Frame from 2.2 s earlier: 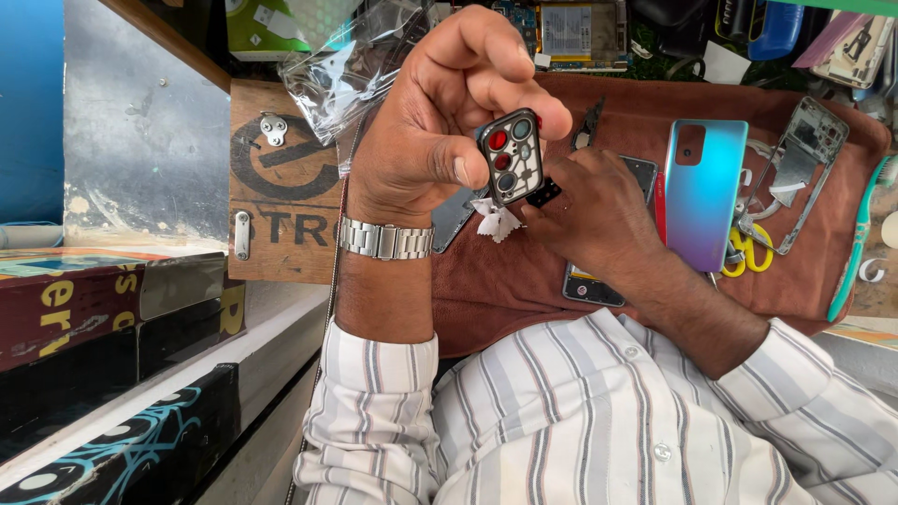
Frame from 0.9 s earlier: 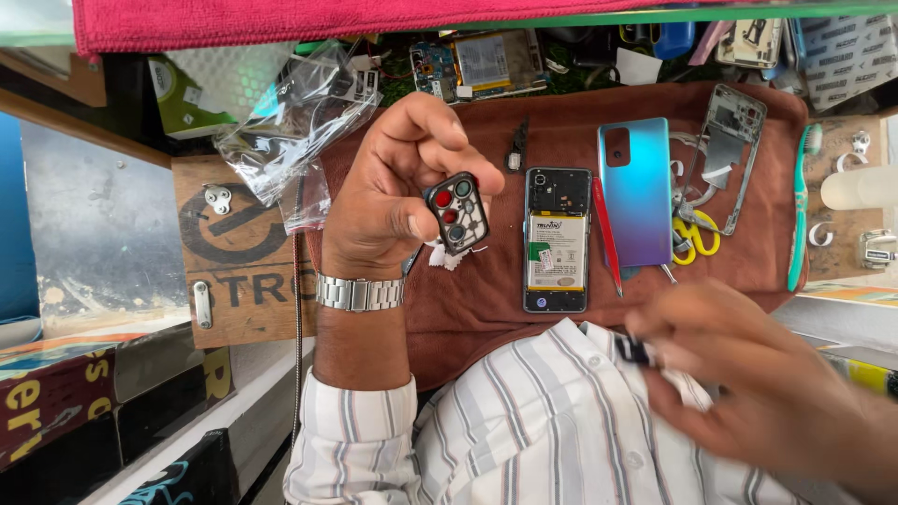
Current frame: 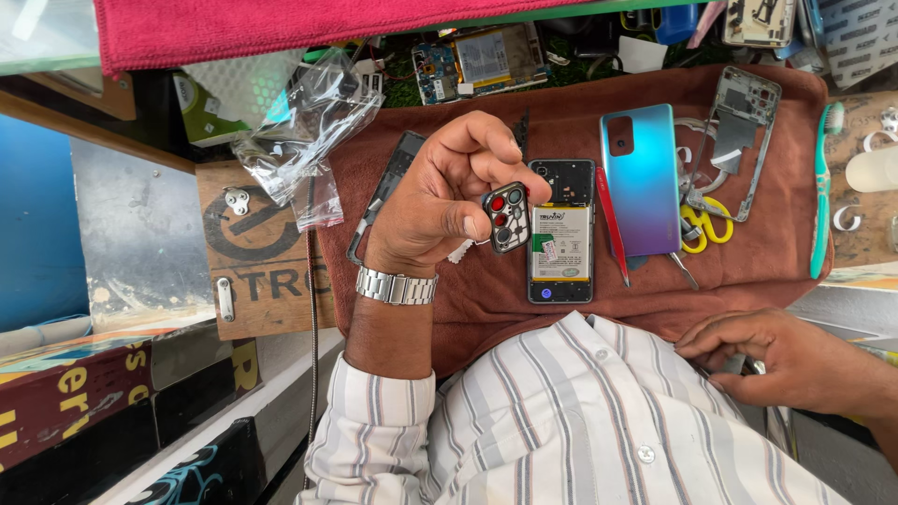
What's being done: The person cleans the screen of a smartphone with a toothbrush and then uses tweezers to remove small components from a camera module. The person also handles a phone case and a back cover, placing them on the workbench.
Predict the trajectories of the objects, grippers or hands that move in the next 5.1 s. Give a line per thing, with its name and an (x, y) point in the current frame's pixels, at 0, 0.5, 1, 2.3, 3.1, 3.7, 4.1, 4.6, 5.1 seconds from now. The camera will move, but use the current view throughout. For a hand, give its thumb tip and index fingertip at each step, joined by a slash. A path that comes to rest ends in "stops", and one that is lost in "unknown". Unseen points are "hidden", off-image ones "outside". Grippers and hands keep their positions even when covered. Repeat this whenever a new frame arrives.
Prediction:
camera module housing: (507, 217) (550, 232) (615, 220) (654, 245) (665, 243) (667, 241) (667, 243) (663, 241) (685, 220)
black camera lens cover: (749, 354) (810, 353) hidden hidden (685, 246) (679, 246) (680, 245) (673, 243) (686, 222)
left hand: (483, 227)/(502, 159) (524, 238)/(551, 178) (589, 202)/(612, 172) (627, 222)/(666, 202) (650, 233)/(667, 208) (652, 231)/(668, 209) (653, 231)/(670, 209) (653, 233)/(661, 218) (667, 211)/(683, 196)
right hand: (716, 391)/(686, 355) (887, 393)/(815, 327) outside outside (677, 293)/(812, 206) (669, 289)/(777, 212) (671, 270)/(773, 210) (663, 265)/(773, 216) (708, 237)/(739, 199)

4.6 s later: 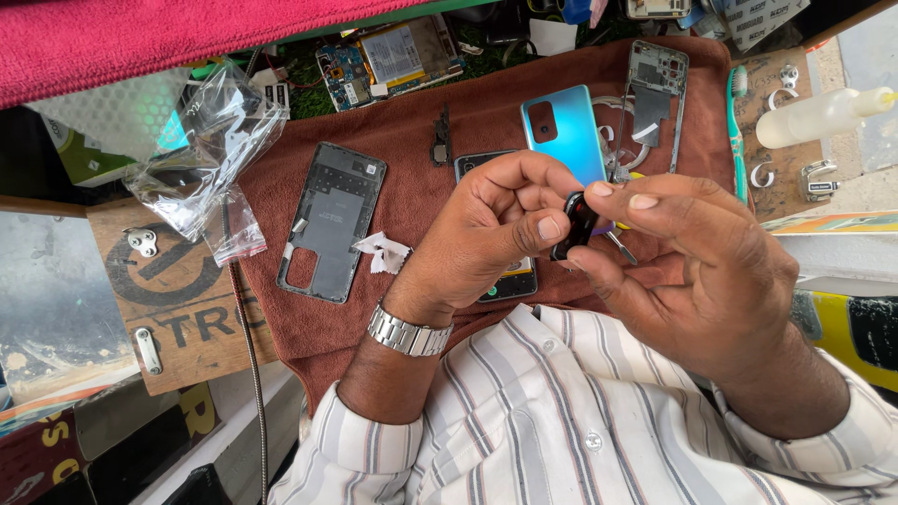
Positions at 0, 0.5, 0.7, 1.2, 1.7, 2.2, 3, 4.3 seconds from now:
camera module housing: (571, 226) (590, 200) (594, 193) (589, 183) (589, 187) (599, 218) (96, 145) (544, 214)
black camera lens cover: (577, 227) (592, 202) (596, 195) (590, 185) (589, 187) (599, 218) (96, 145) (544, 214)
red tweezers: (582, 246) (582, 246) (582, 246) (582, 246) (582, 246) (582, 246) (582, 246) (748, 293)
left hand: (557, 220)/(569, 201) (568, 195)/(586, 176) (580, 192)/(592, 174) (580, 190)/(580, 142) (590, 219)/(602, 142) (575, 243)/(607, 172) (112, 224)/(43, 84) (511, 245)/(561, 166)
right hand: (572, 251)/(652, 192) (615, 215)/(639, 171) (627, 199)/(619, 181) (614, 187)/(611, 180) (614, 194)/(607, 185) (665, 200)/(657, 189) (560, 258)/(580, 235) (679, 274)/(721, 247)

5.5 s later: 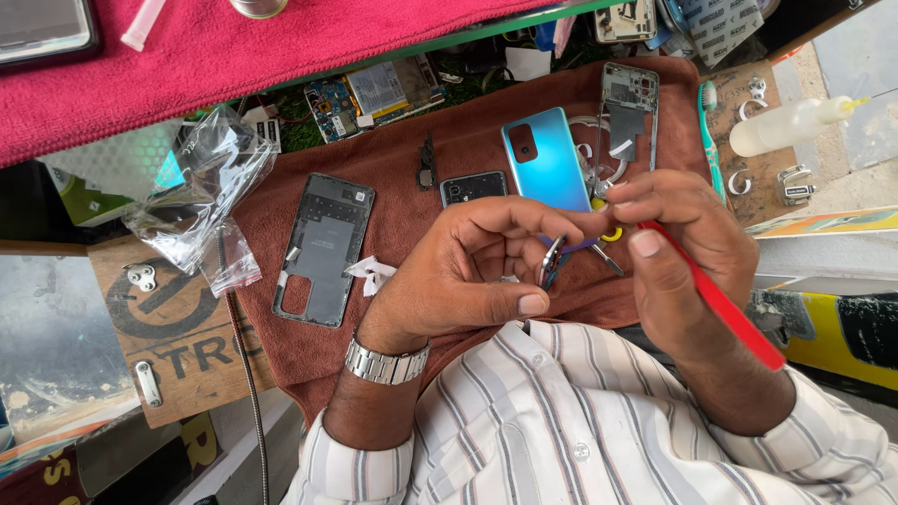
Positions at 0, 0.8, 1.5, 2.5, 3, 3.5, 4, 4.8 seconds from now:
camera module housing: (551, 262) (545, 247) (566, 256) (572, 256) (586, 241) stops
black camera lens cover: (554, 264) (546, 247) (568, 256) (574, 256) (589, 241) stops
red tweezers: (702, 285) (658, 331) (664, 347) (658, 347) (661, 339) stops
left hand: (544, 297)/(564, 243) (522, 265)/(566, 212) (549, 286)/(571, 218) (569, 290)/(583, 231) (586, 280)/(590, 216) stops
right hand: (639, 233)/(627, 223) (593, 290)/(643, 286) (600, 303)/(652, 295) (597, 297)/(651, 295) (604, 291)/(659, 292) (617, 287)/(663, 284) stops

